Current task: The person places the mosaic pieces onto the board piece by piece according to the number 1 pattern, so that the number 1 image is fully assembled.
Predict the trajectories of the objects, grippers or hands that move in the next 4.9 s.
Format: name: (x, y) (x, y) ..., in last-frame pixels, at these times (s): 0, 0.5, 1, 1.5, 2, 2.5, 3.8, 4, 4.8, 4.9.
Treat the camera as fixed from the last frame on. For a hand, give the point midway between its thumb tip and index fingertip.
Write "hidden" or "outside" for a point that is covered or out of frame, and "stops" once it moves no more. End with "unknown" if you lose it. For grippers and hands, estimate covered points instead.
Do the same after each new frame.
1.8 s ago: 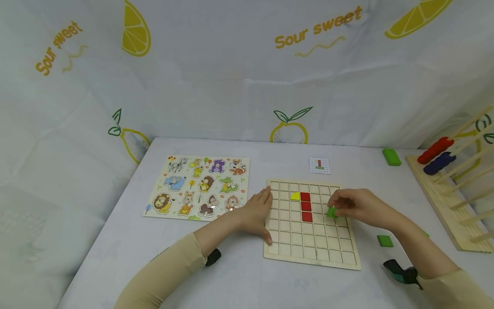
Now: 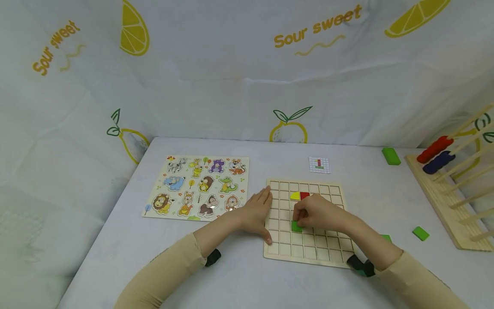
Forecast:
green square mosaic tile: (386, 239) (386, 239) (386, 239) (386, 239) (386, 239) (386, 239) (384, 239) (384, 238) (366, 225) (361, 222)
right hand: (304, 225) (303, 226) (302, 225) (310, 219) (337, 211) (378, 224) (392, 243) (392, 241) (369, 227) (365, 225)

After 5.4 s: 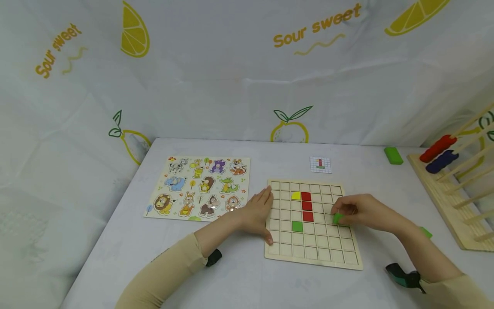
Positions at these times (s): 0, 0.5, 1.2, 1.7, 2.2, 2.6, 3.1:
green square mosaic tile: (337, 218) (320, 211) (307, 219) (308, 226) stops
right hand: (341, 221) (325, 213) (312, 218) (315, 224) stops

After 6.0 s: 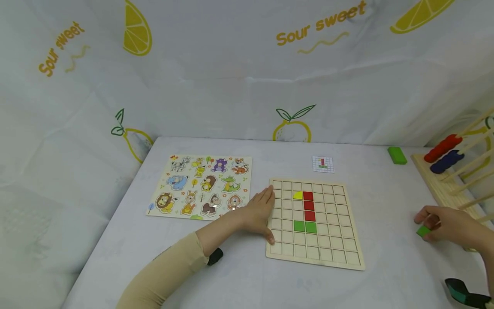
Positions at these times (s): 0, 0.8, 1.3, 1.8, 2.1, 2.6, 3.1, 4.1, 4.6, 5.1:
green square mosaic tile: (423, 231) (401, 216) (377, 212) (363, 211) (352, 211) (337, 215) (326, 221) (322, 228) (322, 228) hidden
right hand: (429, 233) (408, 218) (385, 214) (371, 213) (361, 212) (344, 216) (332, 221) (328, 228) (328, 228) unknown

